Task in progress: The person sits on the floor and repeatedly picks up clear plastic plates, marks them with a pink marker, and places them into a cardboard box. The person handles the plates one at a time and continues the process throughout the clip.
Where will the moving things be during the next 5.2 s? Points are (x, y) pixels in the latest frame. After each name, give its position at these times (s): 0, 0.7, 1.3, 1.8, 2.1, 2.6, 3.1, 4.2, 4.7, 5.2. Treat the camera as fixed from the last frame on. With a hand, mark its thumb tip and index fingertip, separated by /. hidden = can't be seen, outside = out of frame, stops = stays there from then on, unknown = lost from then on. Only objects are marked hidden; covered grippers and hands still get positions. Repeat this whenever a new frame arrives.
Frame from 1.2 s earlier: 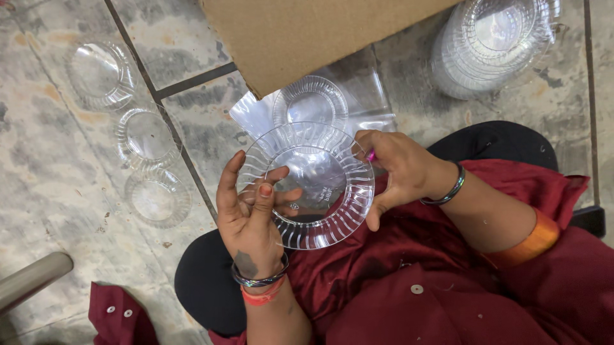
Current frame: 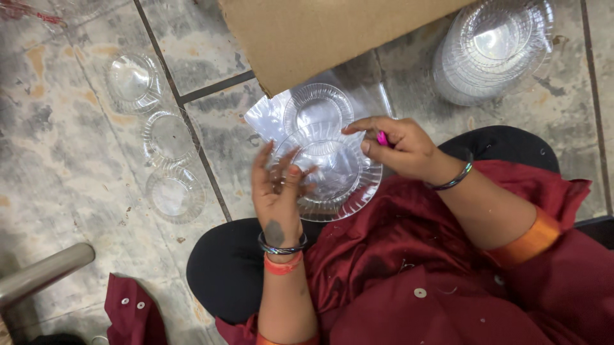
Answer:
clear plastic plate: (324, 175) (317, 175) (312, 171) (301, 163) (288, 152) (315, 175) (311, 189) (283, 157) (326, 105) (489, 29)
pink marker: (383, 139) (376, 157) (376, 157) (363, 162) (343, 187) (390, 142) (370, 166) (336, 198) (372, 116) (502, 80)
left hand: (295, 169)/(271, 146) (284, 180)/(260, 151) (281, 176)/(257, 153) (272, 173)/(244, 158) (267, 174)/(241, 164) (280, 172)/(256, 149) (273, 192)/(250, 164) (254, 175)/(223, 164) (262, 124)/(247, 111) (283, 104)/(255, 108)
right hand: (363, 146)/(348, 128) (382, 225)/(367, 153) (375, 213)/(371, 150) (352, 182)/(361, 151) (335, 203)/(341, 177) (383, 156)/(362, 118) (384, 236)/(359, 165) (336, 210)/(340, 189) (361, 96)/(359, 84) (505, 40)/(510, 37)

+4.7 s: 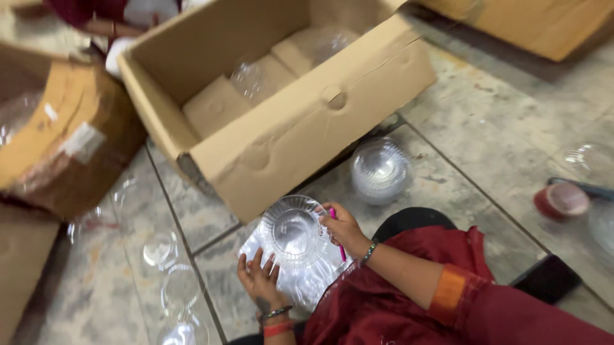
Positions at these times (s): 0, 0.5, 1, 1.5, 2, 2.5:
clear plastic plate: (296, 231) (379, 161) stops
pink marker: (337, 233) (412, 185) (384, 214) (346, 225) (311, 236) (341, 237)
clear plastic plate: (287, 238) (287, 238) (287, 238) (287, 238) (294, 253) (292, 229)
left hand: (255, 262)/(243, 256) (271, 244)/(250, 254) (281, 247)/(271, 257) (245, 267)/(243, 260) (255, 268)/(255, 262) (282, 269)/(262, 263)
right hand: (323, 221)/(320, 214) (397, 164)/(400, 162) (364, 197)/(356, 191) (300, 242)/(303, 229) (302, 247)/(308, 236) (330, 224)/(322, 217)

